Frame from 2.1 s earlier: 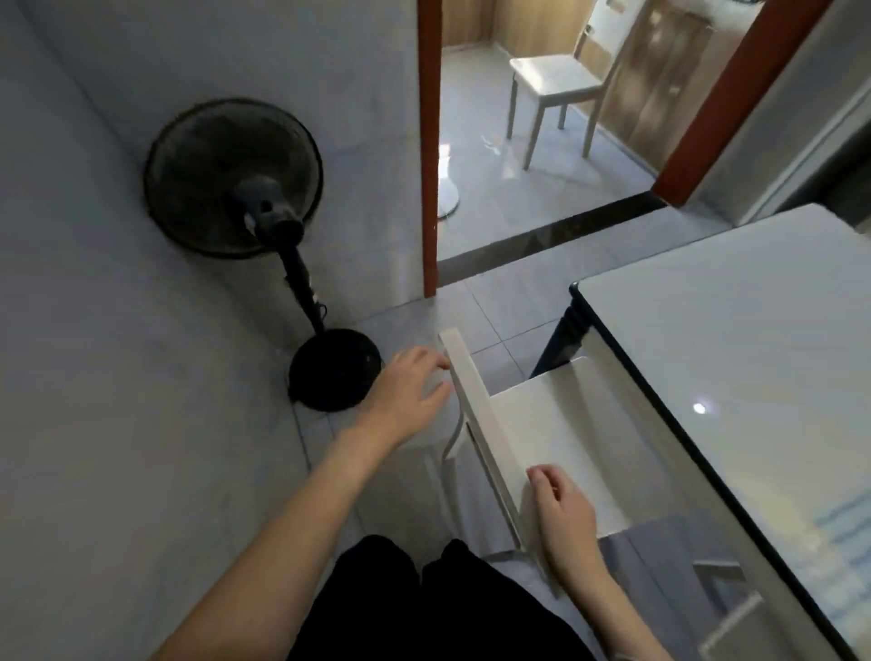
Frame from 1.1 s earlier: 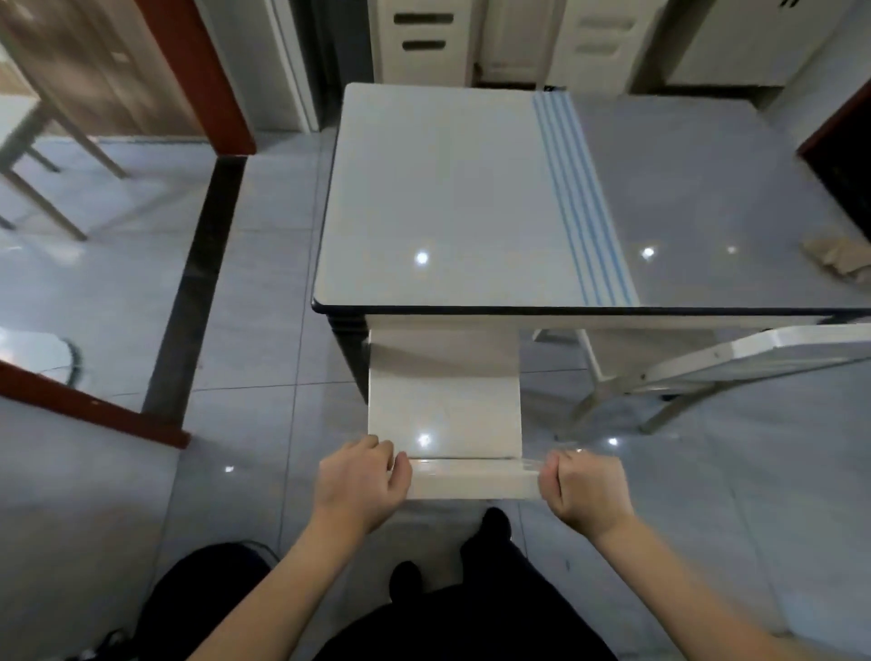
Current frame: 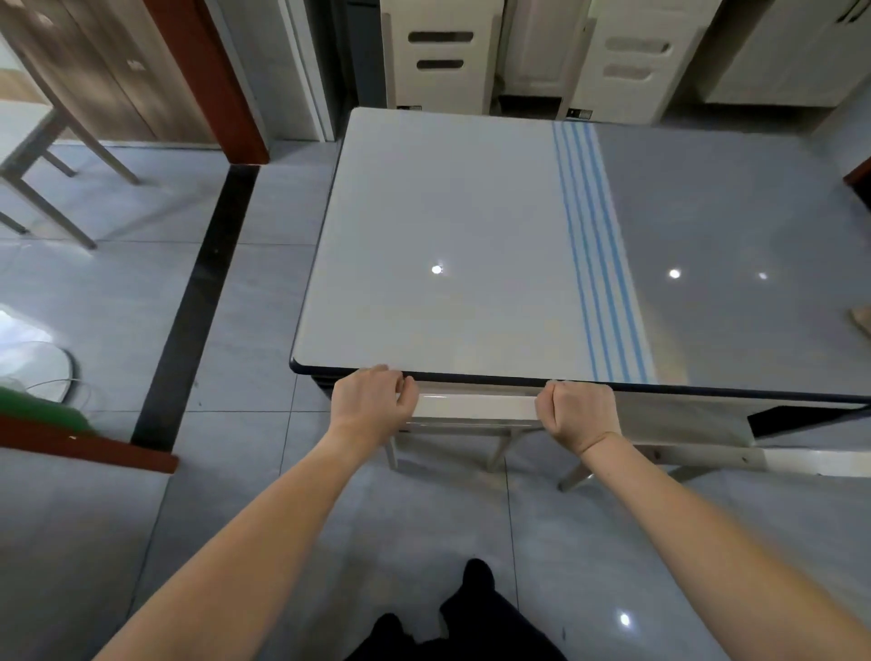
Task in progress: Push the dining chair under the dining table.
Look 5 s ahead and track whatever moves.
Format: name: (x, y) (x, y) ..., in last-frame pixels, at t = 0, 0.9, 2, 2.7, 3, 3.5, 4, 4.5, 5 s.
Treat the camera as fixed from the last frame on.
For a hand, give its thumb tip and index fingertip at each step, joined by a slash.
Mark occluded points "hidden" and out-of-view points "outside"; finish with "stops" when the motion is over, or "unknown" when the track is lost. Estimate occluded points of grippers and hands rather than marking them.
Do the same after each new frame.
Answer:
white dining chair: (463, 420) (483, 439) (463, 328) stops
left hand: (404, 378)/(390, 401) (406, 403)/(397, 429) (362, 498)/(370, 492) outside outside (34, 476)/(42, 468) outside/(5, 352) (78, 157)/(83, 160) (149, 107)/(155, 106)
right hand: (553, 385)/(563, 413) (561, 394)/(577, 431) (505, 482)/(488, 481) (340, 530)/(334, 548) (234, 477)/(225, 494) (246, 356)/(235, 367) (203, 238)/(189, 241) (243, 180)/(234, 182) (284, 93)/(278, 92)

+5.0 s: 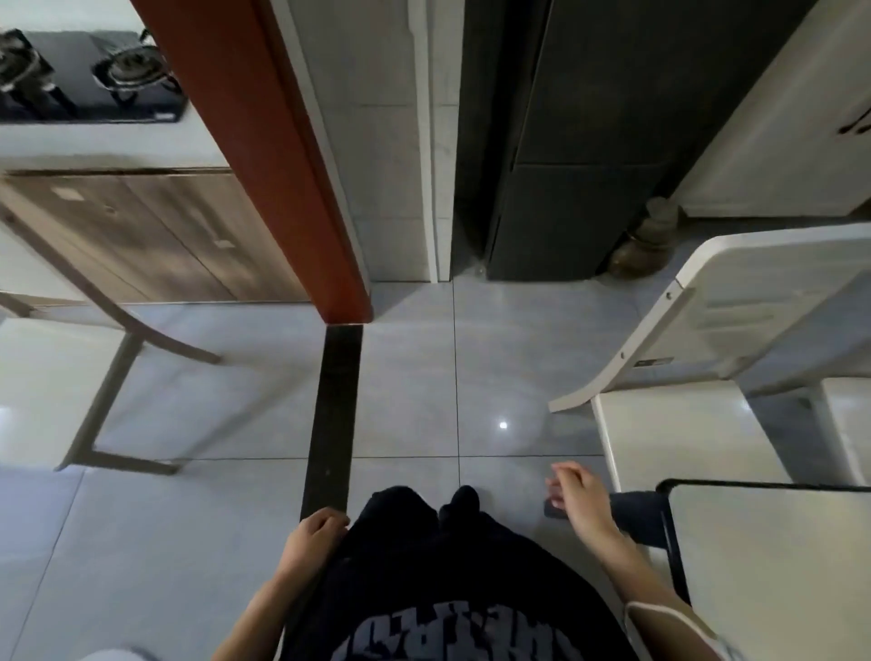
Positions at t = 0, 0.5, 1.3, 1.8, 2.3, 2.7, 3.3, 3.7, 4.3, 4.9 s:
white dining chair: (694, 382) (694, 382) (694, 382) (694, 382) (717, 379) (709, 390) (728, 428) (750, 456) (742, 447) (743, 473)
left hand: (338, 524)/(351, 531) (371, 327)/(375, 336) (507, 176)/(512, 180) (709, 142)/(708, 151) (856, 197)/(858, 216) (863, 249)/(848, 245) outside outside outside outside
right hand: (560, 474)/(549, 474) (561, 319)/(552, 319) (643, 228)/(637, 222) (787, 184)/(801, 186) (774, 246)/(741, 267) (783, 253)/(738, 262) (857, 321)/(811, 310) outside/(852, 358) outside/(825, 338) outside/(852, 382)

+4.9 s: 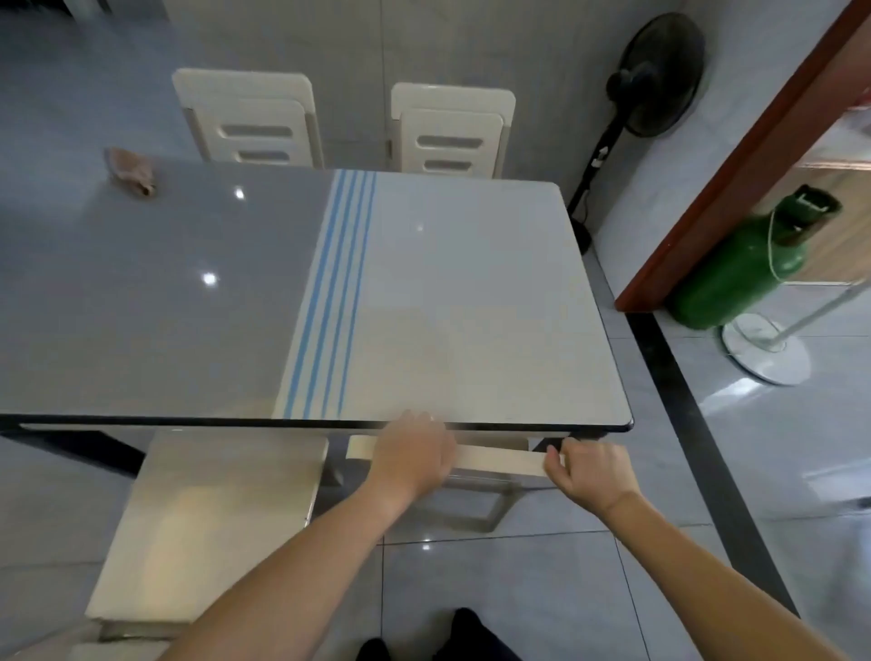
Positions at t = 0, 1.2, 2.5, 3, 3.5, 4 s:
white dining chair: (463, 470) (480, 467) stops
white dining chair: (197, 559) (197, 559) (197, 559) (166, 571) (203, 553) (228, 512)
left hand: (449, 429)/(433, 444) (480, 432)/(464, 446) outside outside outside outside
right hand: (551, 451)/(574, 476) (584, 442)/(606, 469) (272, 655)/outside outside outside (46, 587)/(135, 579)

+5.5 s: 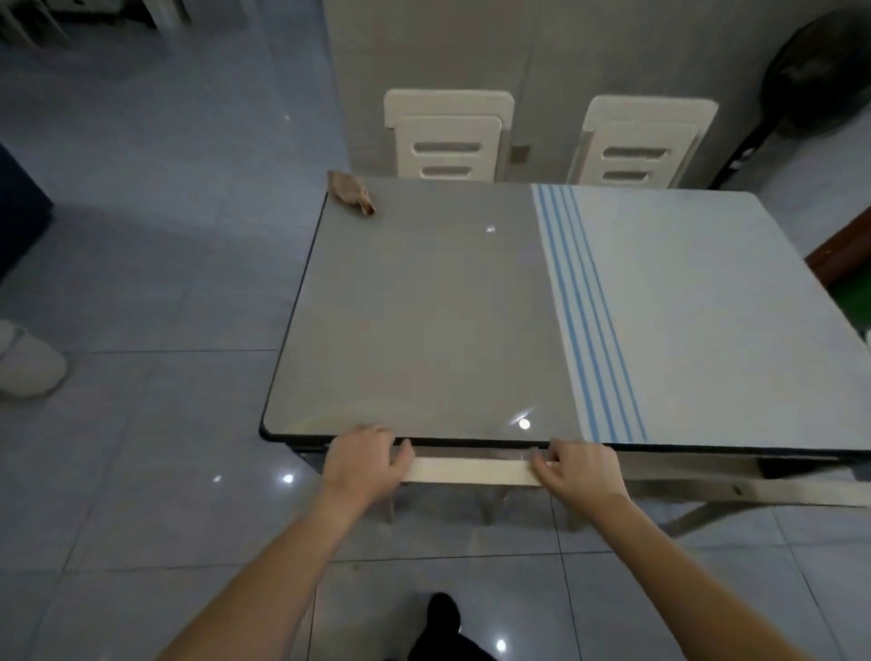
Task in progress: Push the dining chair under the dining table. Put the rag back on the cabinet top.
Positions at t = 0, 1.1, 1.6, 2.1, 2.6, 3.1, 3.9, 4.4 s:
white dining chair: (456, 477) (461, 460) stops
brown rag: (351, 192) (351, 192) (351, 192) (351, 192) (351, 192) (351, 192) (346, 188) (334, 184)
left hand: (407, 442)/(386, 457) outside outside outside outside (72, 219)/(77, 225) (234, 166)/(236, 167) (238, 151)/(241, 153)
right hand: (531, 444)/(554, 467) (383, 541)/(376, 555) (221, 521)/(217, 535) (228, 437)/(219, 450) (170, 288)/(159, 293) (228, 241)/(223, 244) (334, 179)/(363, 176) (328, 166)/(330, 178)

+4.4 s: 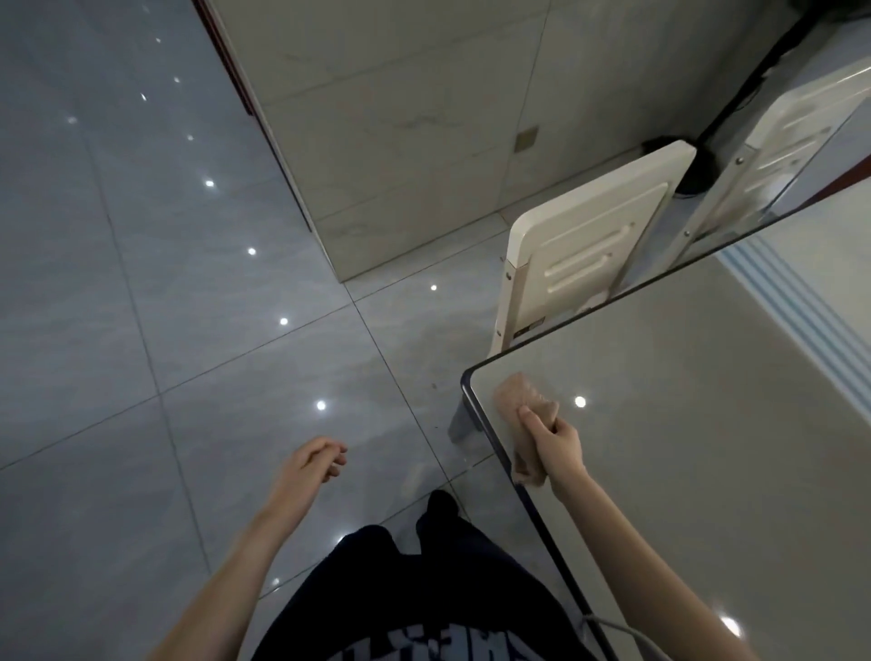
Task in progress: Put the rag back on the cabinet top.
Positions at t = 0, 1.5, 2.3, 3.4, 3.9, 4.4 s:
brown rag: (525, 425) outside outside hidden hidden hidden
left hand: (333, 451)/(347, 456) outside outside unknown
right hand: (520, 412)/(523, 424) outside outside unknown

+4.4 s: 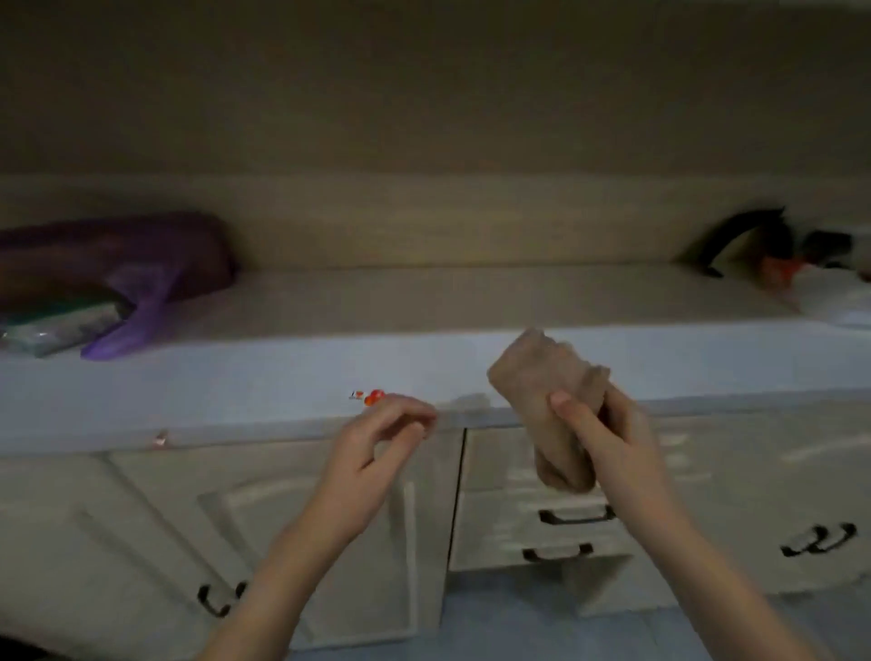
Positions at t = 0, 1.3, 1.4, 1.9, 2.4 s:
brown rag: (551, 402) (542, 321) (545, 315) (516, 342) (495, 306)
left hand: (424, 425)/(439, 423) (511, 264)/(511, 255) (511, 248)/(509, 236) (505, 332)/(506, 298) (493, 315)/(480, 287)
right hand: (553, 397)/(555, 401) (563, 291)/(573, 287) (566, 272)/(568, 273) (529, 321)/(516, 294) (504, 311)/(497, 282)

